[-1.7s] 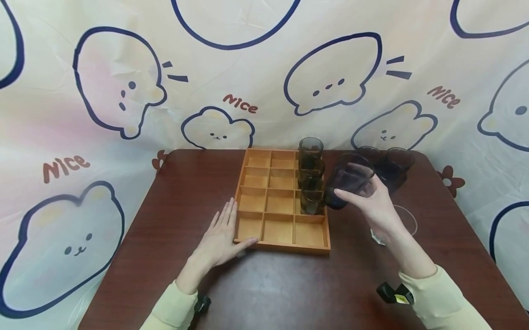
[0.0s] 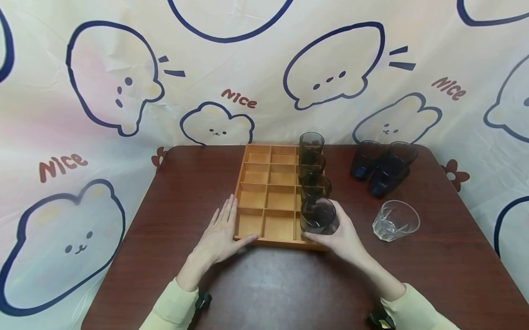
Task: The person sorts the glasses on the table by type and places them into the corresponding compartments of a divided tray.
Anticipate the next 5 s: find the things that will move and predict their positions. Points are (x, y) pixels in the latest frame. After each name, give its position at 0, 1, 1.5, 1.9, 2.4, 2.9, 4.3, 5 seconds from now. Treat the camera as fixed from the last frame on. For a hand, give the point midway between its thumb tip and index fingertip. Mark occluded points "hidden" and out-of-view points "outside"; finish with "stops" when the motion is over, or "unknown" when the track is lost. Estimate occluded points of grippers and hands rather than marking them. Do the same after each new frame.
right hand: (306, 218) (307, 220) (308, 221) (310, 220) (324, 215) (362, 187) (396, 178) (383, 178)

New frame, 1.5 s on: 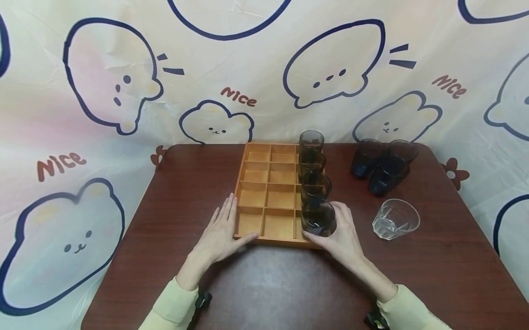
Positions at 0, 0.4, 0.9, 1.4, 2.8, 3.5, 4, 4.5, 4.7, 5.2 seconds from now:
dark smoky glass tumbler: (388, 175) (388, 175) (388, 175) (388, 175) (388, 175) (389, 175) (390, 176) (398, 171) (399, 167) (389, 153)
right hand: (308, 220) (310, 219) (324, 214) (362, 186) (396, 177) (383, 177) (381, 174) (389, 169) (390, 165) (376, 150)

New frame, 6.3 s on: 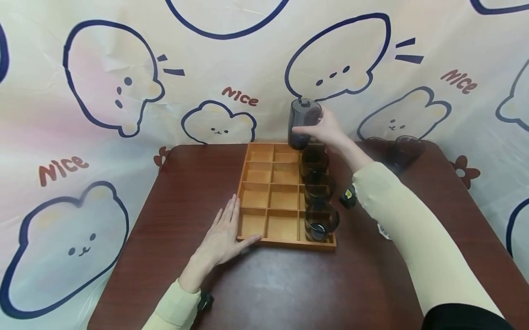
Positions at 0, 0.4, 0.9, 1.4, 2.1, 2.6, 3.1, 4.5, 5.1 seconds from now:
dark smoky glass tumbler: (303, 123) (295, 130) (290, 137) (289, 142) stops
right hand: (298, 117) (288, 126) (284, 132) (283, 138) (282, 142) (282, 141) (282, 141) (350, 127) (381, 147)

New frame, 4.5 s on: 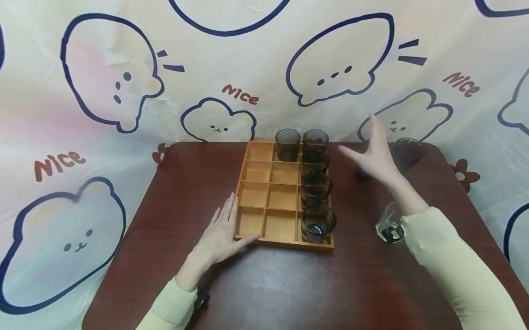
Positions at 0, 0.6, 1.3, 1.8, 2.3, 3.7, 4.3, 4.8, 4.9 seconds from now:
dark smoky glass tumbler: (365, 163) (365, 163) (373, 155) (373, 154) hidden (356, 123) (319, 127) (298, 138) (294, 141)
right hand: (351, 128) (381, 148) (368, 155) (368, 154) unknown

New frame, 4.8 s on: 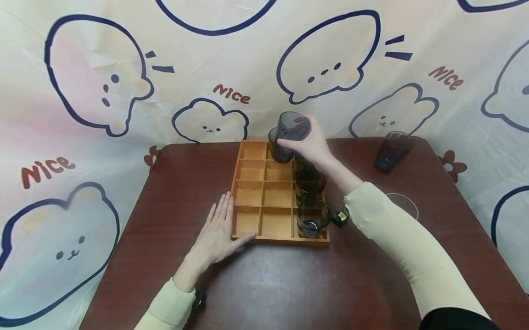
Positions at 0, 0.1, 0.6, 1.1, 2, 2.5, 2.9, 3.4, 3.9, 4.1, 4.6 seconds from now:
dark smoky glass tumbler: (290, 136) (286, 139) (284, 153) (282, 156) (278, 163) stops
right hand: (283, 128) (279, 131) (275, 150) (274, 155) (272, 161) (272, 157) (272, 157) (282, 153) (313, 147) (329, 146) (372, 142)

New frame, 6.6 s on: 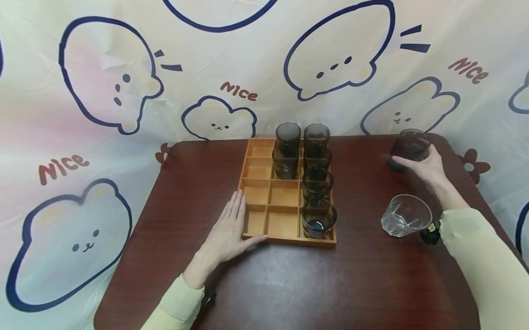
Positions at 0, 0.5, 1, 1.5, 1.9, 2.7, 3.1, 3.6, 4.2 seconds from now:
dark smoky glass tumbler: (408, 149) (409, 149) (408, 149) (415, 147) (420, 145) (410, 144) (386, 144) (346, 146) (301, 165)
right hand: (402, 147) (403, 146) (398, 147) (405, 144) (409, 143) (397, 145) (375, 145) (335, 143) (291, 161)

